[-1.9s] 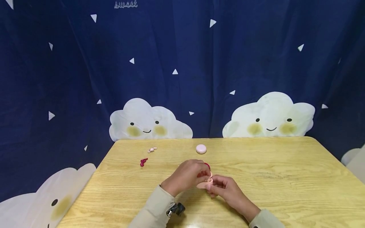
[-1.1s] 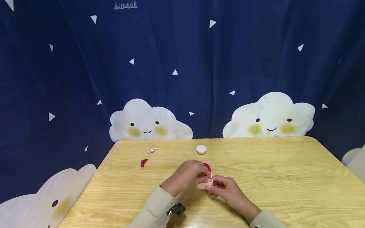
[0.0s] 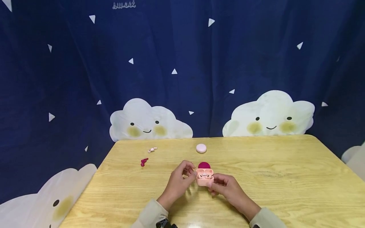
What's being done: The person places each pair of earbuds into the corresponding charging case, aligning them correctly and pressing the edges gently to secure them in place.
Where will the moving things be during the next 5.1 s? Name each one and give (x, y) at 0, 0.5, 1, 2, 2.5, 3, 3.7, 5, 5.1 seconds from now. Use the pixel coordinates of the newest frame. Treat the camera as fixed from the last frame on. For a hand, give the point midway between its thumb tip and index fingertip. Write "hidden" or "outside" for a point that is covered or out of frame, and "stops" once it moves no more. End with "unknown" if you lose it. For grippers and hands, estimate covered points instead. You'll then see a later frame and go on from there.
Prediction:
left hand: (198, 171) (201, 174) (203, 180) (201, 179) (200, 173) (201, 174) (201, 175) (202, 177) (202, 178)
right hand: (209, 182) (210, 180) (209, 180) (212, 174) (211, 174) (210, 175) stops

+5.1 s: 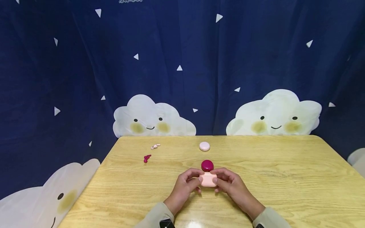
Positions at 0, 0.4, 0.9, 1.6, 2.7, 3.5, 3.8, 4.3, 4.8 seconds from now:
left hand: (205, 176) (205, 177) (208, 180) (208, 183) (208, 181) (208, 182) (207, 181) (203, 177) (200, 167)
right hand: (214, 175) (214, 176) (214, 180) (213, 183) (212, 181) (213, 180) (215, 178) (220, 172) (219, 165)

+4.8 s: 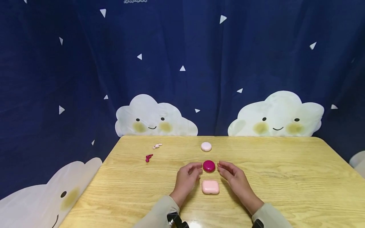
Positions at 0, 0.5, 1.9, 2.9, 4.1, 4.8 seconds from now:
left hand: (202, 167) (202, 164) (203, 158) (207, 157) stops
right hand: (221, 165) (219, 161) (216, 158) stops

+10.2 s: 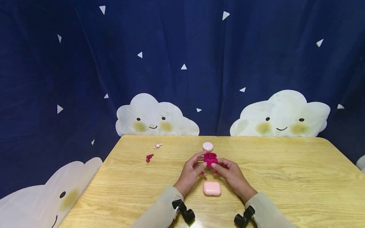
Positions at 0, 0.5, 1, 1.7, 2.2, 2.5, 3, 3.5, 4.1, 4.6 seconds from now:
left hand: (208, 157) (208, 157) (208, 157) (185, 148) (158, 151) (149, 155) (149, 160) (149, 162) (148, 162) (150, 160)

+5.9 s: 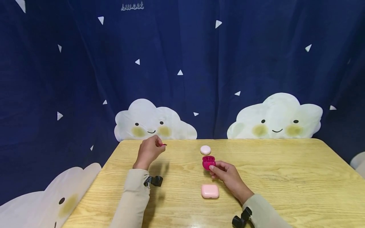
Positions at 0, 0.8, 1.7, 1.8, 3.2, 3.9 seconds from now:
magenta earbud: (163, 145) (183, 144) (194, 151) (195, 152) (202, 155) (204, 157)
left hand: (164, 146) (184, 145) (196, 151) (197, 151) (204, 154) (206, 157)

